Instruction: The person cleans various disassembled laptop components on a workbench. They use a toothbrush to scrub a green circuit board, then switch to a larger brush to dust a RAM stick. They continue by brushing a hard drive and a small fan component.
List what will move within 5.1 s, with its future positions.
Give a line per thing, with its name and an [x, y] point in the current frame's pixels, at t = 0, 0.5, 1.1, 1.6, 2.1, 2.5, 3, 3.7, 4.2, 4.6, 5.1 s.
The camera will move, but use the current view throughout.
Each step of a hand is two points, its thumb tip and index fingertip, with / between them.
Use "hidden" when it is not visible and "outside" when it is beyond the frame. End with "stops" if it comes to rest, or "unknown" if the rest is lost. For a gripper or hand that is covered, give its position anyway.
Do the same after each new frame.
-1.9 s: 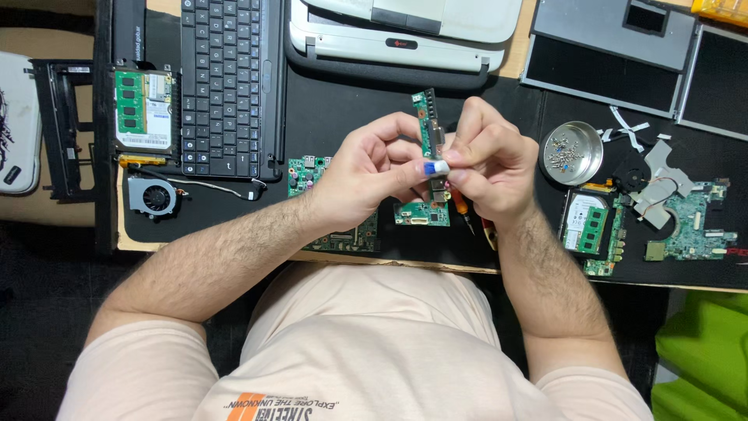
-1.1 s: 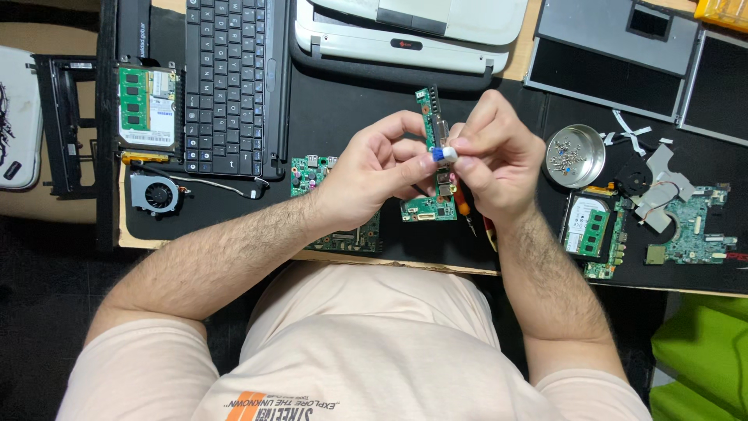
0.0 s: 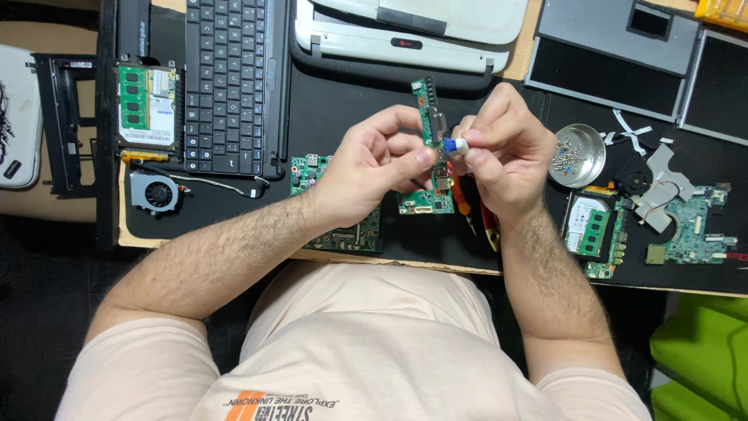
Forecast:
narrow green circuit board with ports: [430, 141] [429, 143] [426, 140] [417, 125] [422, 135] [423, 136] [419, 132] [421, 137] [423, 138] [422, 137] [416, 128]
toothbrush with blue bristles: [464, 146] [448, 157] [455, 146] [450, 168] [459, 146] [455, 148] [464, 152] [454, 157] [462, 155] [452, 155] [467, 146]
left hand: [428, 153]/[434, 133] [427, 156]/[432, 135] [424, 153]/[430, 133] [411, 122]/[416, 102] [419, 150]/[424, 129] [421, 151]/[427, 130] [414, 140]/[419, 119] [419, 150]/[424, 129] [421, 152]/[427, 131] [417, 150]/[423, 129] [414, 137]/[420, 115]
right hand: [468, 147]/[467, 138] [448, 159]/[451, 151] [460, 146]/[461, 138] [447, 164]/[450, 158] [460, 145]/[462, 139] [454, 145]/[456, 138] [462, 148]/[466, 142] [454, 152]/[458, 147] [460, 152]/[463, 146] [452, 153]/[455, 150] [464, 143]/[467, 135]

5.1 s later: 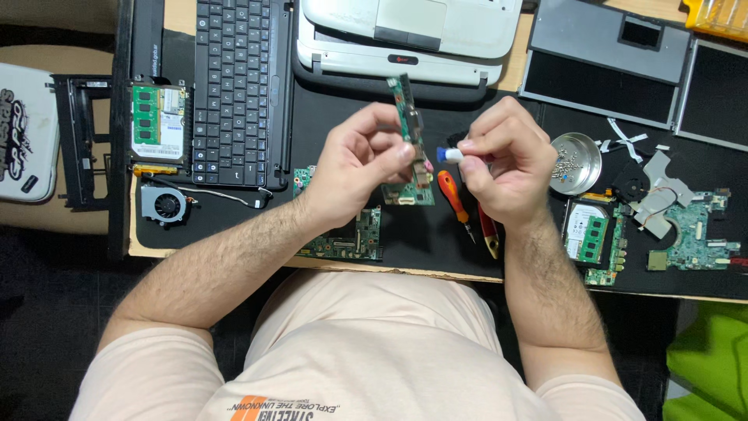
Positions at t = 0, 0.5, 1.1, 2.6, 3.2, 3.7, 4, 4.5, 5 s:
narrow green circuit board with ports: [413, 139] [413, 140] [416, 142] [419, 149] [410, 136] [418, 148] [422, 153] [418, 151] [424, 154]
toothbrush with blue bristles: [462, 156] [451, 162] [448, 162] [449, 164] [455, 175] [449, 165] [453, 162] [450, 169] [451, 170]
left hand: [411, 147]/[416, 127] [409, 147]/[413, 128] [412, 153]/[417, 133] [416, 161]/[423, 139] [407, 144]/[413, 123] [418, 160]/[425, 137] [422, 166]/[428, 142] [419, 162]/[422, 141] [420, 167]/[428, 146]
right hand: [458, 152]/[461, 145] [446, 157]/[450, 154] [443, 156]/[446, 155] [445, 155]/[449, 156] [444, 165]/[450, 166] [443, 157]/[448, 158] [446, 155]/[450, 156] [444, 161]/[447, 162] [447, 162]/[451, 163]

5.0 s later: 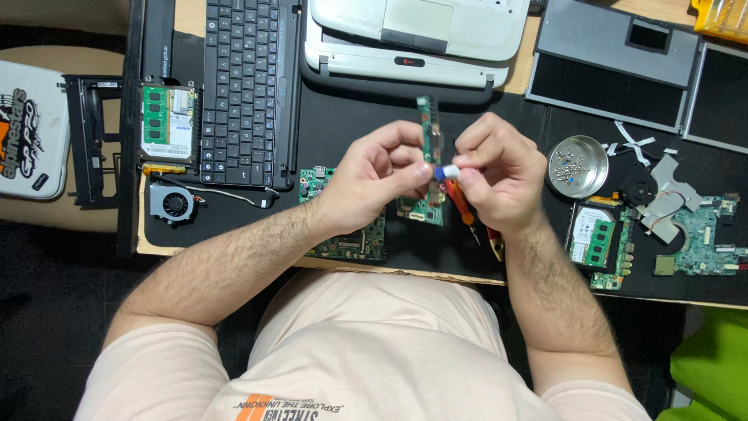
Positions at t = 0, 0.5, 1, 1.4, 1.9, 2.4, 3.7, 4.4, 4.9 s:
toothbrush with blue bristles: [457, 172] [457, 169] [455, 168] [450, 171] [451, 176] [464, 190] [457, 169] [453, 166] [457, 178]
right hand: [453, 163]/[457, 164] [458, 163]/[461, 161] [458, 164]/[459, 160] [451, 169]/[455, 165] [448, 178]/[453, 170] [462, 189]/[466, 182] [459, 168]/[462, 166] [452, 163]/[460, 162] [454, 173]/[459, 168]

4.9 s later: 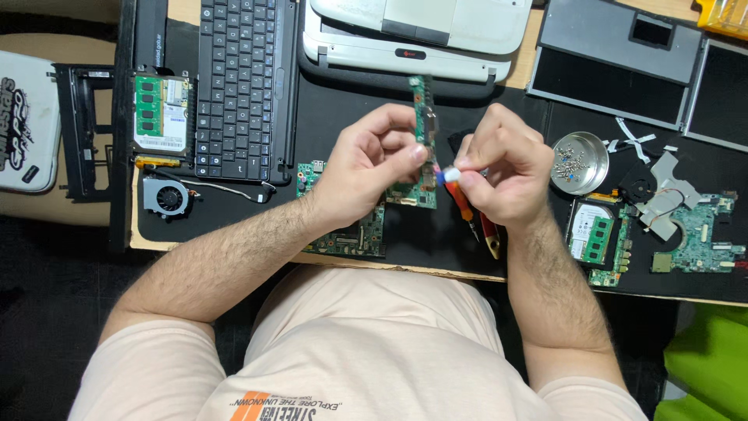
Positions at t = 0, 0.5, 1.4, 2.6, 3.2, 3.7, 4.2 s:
narrow green circuit board with ports: [423, 139] [425, 176] [419, 128] [417, 127] [421, 131] stops
toothbrush with blue bristles: [457, 174] [469, 130] [456, 155] stops
left hand: [422, 150]/[430, 129] [426, 163]/[438, 159] [417, 145]/[428, 106] [417, 145]/[423, 102] [418, 146]/[427, 105] stops
right hand: [454, 169]/[459, 164] [470, 133]/[476, 128] [451, 154]/[455, 146] [435, 153]/[441, 152] [435, 157]/[434, 153] [439, 159]/[442, 149] [434, 158]/[440, 150]

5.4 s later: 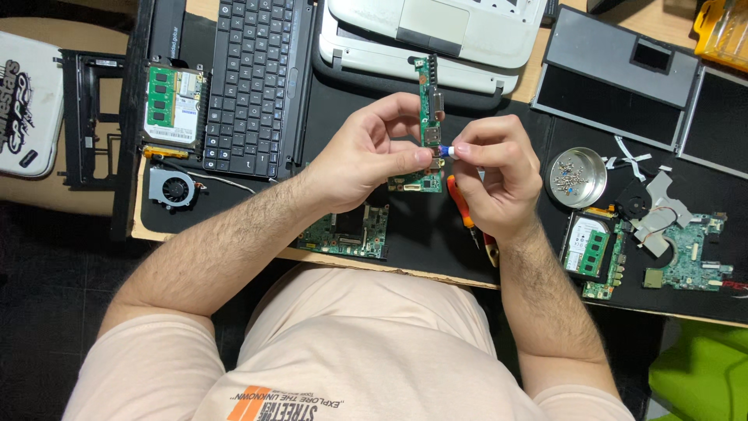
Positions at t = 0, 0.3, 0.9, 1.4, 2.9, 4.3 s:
narrow green circuit board with ports: [429, 129] [429, 128] [428, 129] [409, 99] [435, 132] [435, 131]
toothbrush with blue bristles: [456, 151] [454, 150] [451, 150] [447, 170] [465, 163] [462, 160]
left hand: [429, 149]/[439, 112] [430, 145]/[439, 109] [433, 148]/[438, 112] [416, 118]/[415, 94] [437, 164]/[444, 140] [440, 165]/[446, 140]
right hand: [455, 154]/[459, 148] [452, 154]/[454, 149] [450, 156]/[453, 148] [448, 168]/[449, 164] [451, 161]/[453, 155] [452, 158]/[464, 159]

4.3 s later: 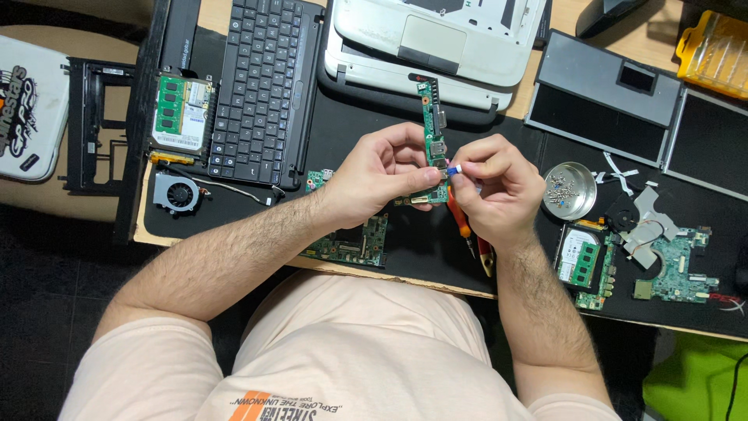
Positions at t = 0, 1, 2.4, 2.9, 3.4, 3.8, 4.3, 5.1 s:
narrow green circuit board with ports: [434, 144] [431, 144] [425, 128] [434, 144] [435, 144] [434, 144] [426, 143] [440, 141]
left hand: [438, 175]/[444, 152] [436, 172]/[441, 151] [433, 154]/[431, 126] [437, 174]/[442, 148] [438, 176]/[443, 151] [437, 176]/[443, 152] [430, 166]/[434, 150] [436, 165]/[442, 150]
right hand: [449, 169]/[461, 170] [446, 171]/[453, 173] [461, 161]/[459, 150] [452, 169]/[457, 166] [449, 170]/[453, 165] [448, 173]/[462, 172] [448, 167]/[452, 167] [451, 175]/[453, 172]

